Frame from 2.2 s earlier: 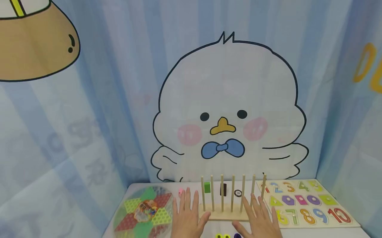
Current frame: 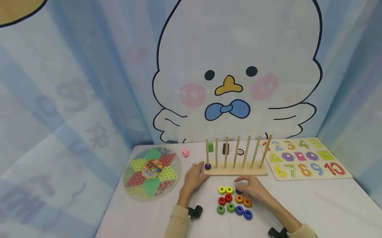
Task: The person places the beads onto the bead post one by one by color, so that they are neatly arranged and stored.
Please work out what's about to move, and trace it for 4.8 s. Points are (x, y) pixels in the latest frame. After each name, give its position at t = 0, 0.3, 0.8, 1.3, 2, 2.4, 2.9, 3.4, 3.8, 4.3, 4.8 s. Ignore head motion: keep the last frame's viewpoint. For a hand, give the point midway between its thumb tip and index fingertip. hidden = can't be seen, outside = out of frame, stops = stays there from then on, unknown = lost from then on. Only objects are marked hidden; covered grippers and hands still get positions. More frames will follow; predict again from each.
purple bead: (239, 191) (235, 176) (207, 138) (208, 164) stops
orange bead: (247, 202) (247, 202) (247, 202) (247, 202) (238, 173) (217, 135) (216, 167) stops
orange bead: (239, 199) (239, 199) (239, 199) (239, 199) (239, 199) (239, 199) (239, 199) (237, 194) (223, 141) (216, 162) (216, 162)
right hand: (235, 181) (231, 174) (206, 138) (232, 174) (237, 172) (217, 136) (227, 165) (234, 191) (223, 142) (220, 145) (242, 207)

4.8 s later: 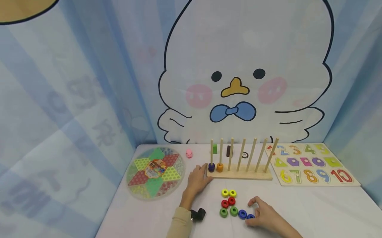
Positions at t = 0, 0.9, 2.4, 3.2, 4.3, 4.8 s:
blue bead: (251, 218) (249, 191) (229, 169) stops
blue bead: (242, 214) (242, 214) (242, 212) (234, 135) (229, 165) (229, 165)
yellow bead: (233, 194) (233, 194) (233, 194) (233, 194) (232, 192) (248, 139)
right hand: (246, 211) (248, 190) (240, 210) (236, 135) (232, 190) (247, 142)

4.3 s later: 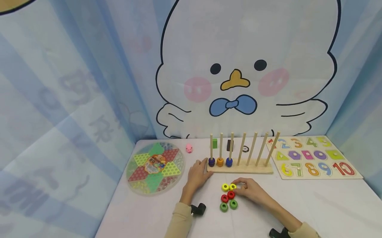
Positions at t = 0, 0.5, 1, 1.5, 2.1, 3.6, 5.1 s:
yellow bead: (233, 187) (248, 134) (238, 163) stops
yellow bead: (225, 187) (225, 187) (225, 187) (225, 186) (245, 136) (239, 160) (239, 160)
red bead: (231, 194) (231, 194) (231, 194) (231, 194) (231, 194) (231, 195) (247, 163)
right hand: (233, 185) (247, 137) (243, 141) (224, 185) (245, 139) (229, 192) (228, 177)

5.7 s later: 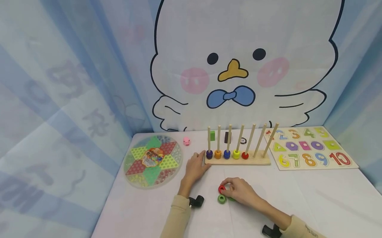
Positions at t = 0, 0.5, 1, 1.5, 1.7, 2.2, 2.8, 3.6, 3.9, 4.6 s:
red bead: (222, 189) (242, 139) (254, 124) (246, 152) stops
green bead: (231, 198) (231, 198) (231, 198) (231, 198) (231, 198) (244, 154) (266, 124) (254, 156) stops
right hand: (221, 187) (242, 141) (255, 125) (229, 178) (228, 195) (243, 156) (266, 125) (220, 193) (220, 197) unknown

